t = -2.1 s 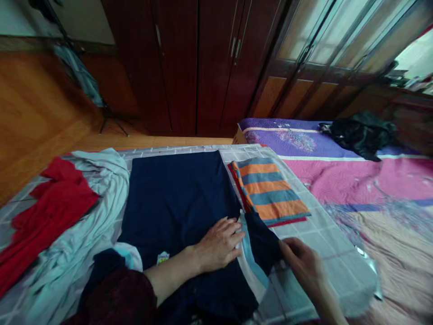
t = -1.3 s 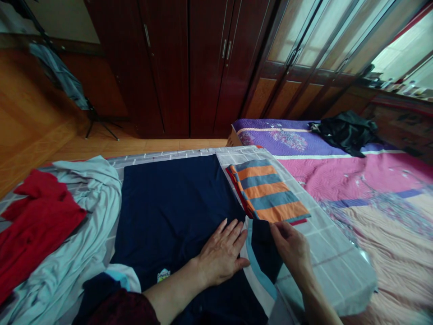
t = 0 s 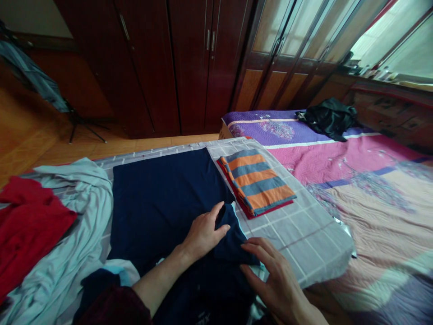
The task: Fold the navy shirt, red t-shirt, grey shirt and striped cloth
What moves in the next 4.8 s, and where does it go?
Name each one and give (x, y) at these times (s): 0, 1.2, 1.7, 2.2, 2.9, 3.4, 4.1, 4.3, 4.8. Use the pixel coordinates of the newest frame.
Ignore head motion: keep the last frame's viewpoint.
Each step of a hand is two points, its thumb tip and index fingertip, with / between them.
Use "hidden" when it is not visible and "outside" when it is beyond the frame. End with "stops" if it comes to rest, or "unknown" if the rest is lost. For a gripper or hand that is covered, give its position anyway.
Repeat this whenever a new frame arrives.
navy polo shirt: (175, 224) (172, 222) (172, 222) (173, 222) (173, 225) (176, 229) (185, 221) (186, 219) (184, 217)
left hand: (227, 226)/(224, 203) (207, 212)/(213, 206) (228, 237)/(232, 216) (234, 249)/(233, 234) (235, 280)/(228, 278) (236, 302)/(228, 282) (87, 317)/(76, 317) (89, 312)/(85, 321) (135, 278)/(128, 255)
right hand: (246, 264)/(239, 249) (241, 290)/(240, 294) (241, 263)/(236, 263) (237, 218)/(233, 216) (233, 205)/(234, 208) (213, 233)/(206, 214) (147, 319)/(127, 293) (150, 312)/(130, 290) (147, 240)/(136, 241)

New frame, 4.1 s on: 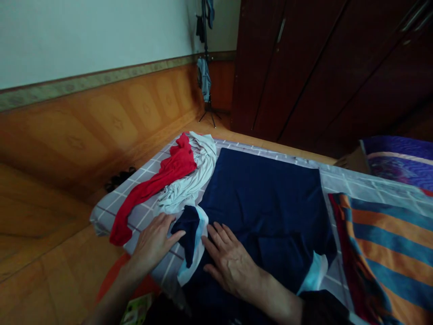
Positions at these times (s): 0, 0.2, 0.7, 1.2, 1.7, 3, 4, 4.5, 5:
navy polo shirt: (260, 230) (263, 230) (267, 228) (269, 227) (270, 228) (266, 220) (259, 226) (254, 243) (249, 255)
left hand: (181, 229)/(177, 223) (183, 228)/(180, 231) (215, 238)/(217, 218) (209, 298)/(217, 254) (193, 287)/(212, 275) (207, 204)/(208, 202) (221, 298)/(219, 290) (211, 309)/(212, 289) outside
right hand: (204, 271)/(201, 239) (208, 269)/(203, 239) (230, 219)/(220, 212) (236, 222)/(233, 204) (234, 229)/(228, 207) (240, 218)/(233, 205) (251, 253)/(244, 240) outside outside

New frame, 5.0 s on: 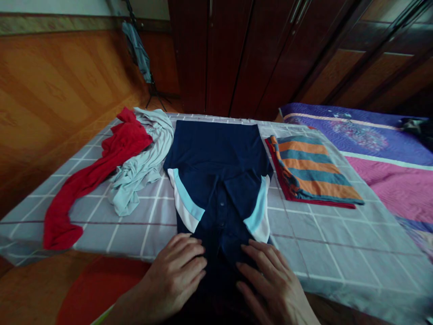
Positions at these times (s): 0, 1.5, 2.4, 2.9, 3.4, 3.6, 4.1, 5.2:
navy polo shirt: (220, 191) (219, 191) (219, 191) (220, 187) stops
left hand: (203, 268)/(210, 268) (210, 242)/(216, 245) (179, 228)/(201, 226) (215, 201)/(222, 180) (166, 186)/(187, 181) (159, 172)/(174, 170) (159, 167)/(166, 172) (178, 229)/(198, 225)
right hand: (245, 279)/(235, 267) (246, 285)/(218, 257) (248, 282)/(221, 262) (237, 283)/(223, 263) (279, 220)/(266, 208) (284, 186)/(273, 179) (278, 170)/(277, 175) (269, 255)/(245, 244)

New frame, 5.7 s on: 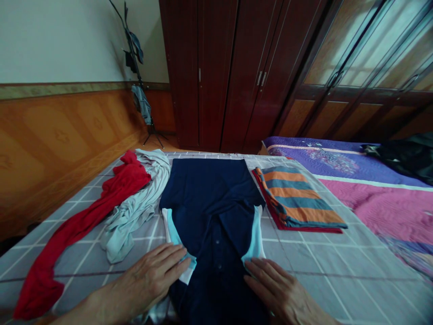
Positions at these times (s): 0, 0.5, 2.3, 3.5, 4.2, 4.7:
navy polo shirt: (212, 221) (213, 223) (211, 190) (212, 191) (210, 210) (211, 209)
left hand: (161, 273)/(191, 264) (165, 267)/(192, 262) (189, 185)/(190, 187) (178, 207)/(182, 191) (192, 176)/(187, 182) (195, 179)/(194, 178)
right hand: (274, 304)/(245, 282) (282, 276)/(256, 262) (235, 182)/(238, 188) (252, 197)/(253, 203) (239, 181)/(243, 189) (237, 183)/(238, 185)

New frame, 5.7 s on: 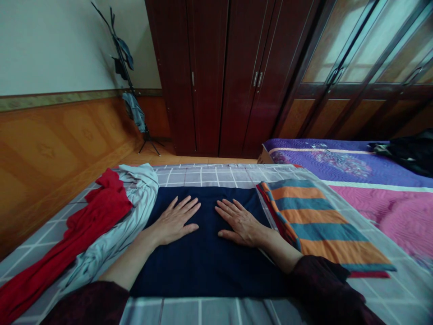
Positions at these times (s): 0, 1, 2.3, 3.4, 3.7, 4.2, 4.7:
navy polo shirt: (208, 242) (212, 238) (198, 240) (197, 235) (193, 232) stops
left hand: (196, 226)/(201, 205) (132, 266)/(146, 242) (199, 282)/(206, 246) stops
right hand: (219, 236)/(215, 209) (221, 227)/(218, 206) (253, 231)/(262, 244) (254, 229)/(252, 223) (245, 233)/(241, 216) (241, 218)/(245, 204) (236, 211)/(240, 198)

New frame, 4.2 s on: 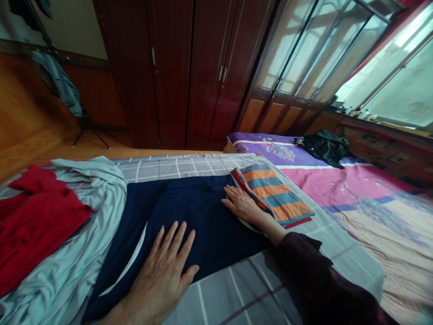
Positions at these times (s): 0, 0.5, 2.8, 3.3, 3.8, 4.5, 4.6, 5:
navy polo shirt: (186, 224) (186, 224) (186, 224) (188, 214) (187, 217) (186, 217) (186, 217) (184, 221)
light grey shirt: (87, 227) (87, 227) (57, 255) stops
left hand: (195, 264)/(197, 233) (195, 266)/(197, 233) (194, 265)/(200, 232) (196, 264)/(196, 226) (193, 265)/(194, 229) (192, 265)/(191, 224) (192, 265)/(191, 223) (195, 265)/(196, 228)
right hand: (224, 201)/(225, 188) (220, 196)/(220, 184) (81, 235)/(82, 234) (130, 192)/(130, 190) (127, 188)/(132, 184) (130, 186)/(131, 182) (129, 185)/(133, 181) (125, 191)/(131, 181)

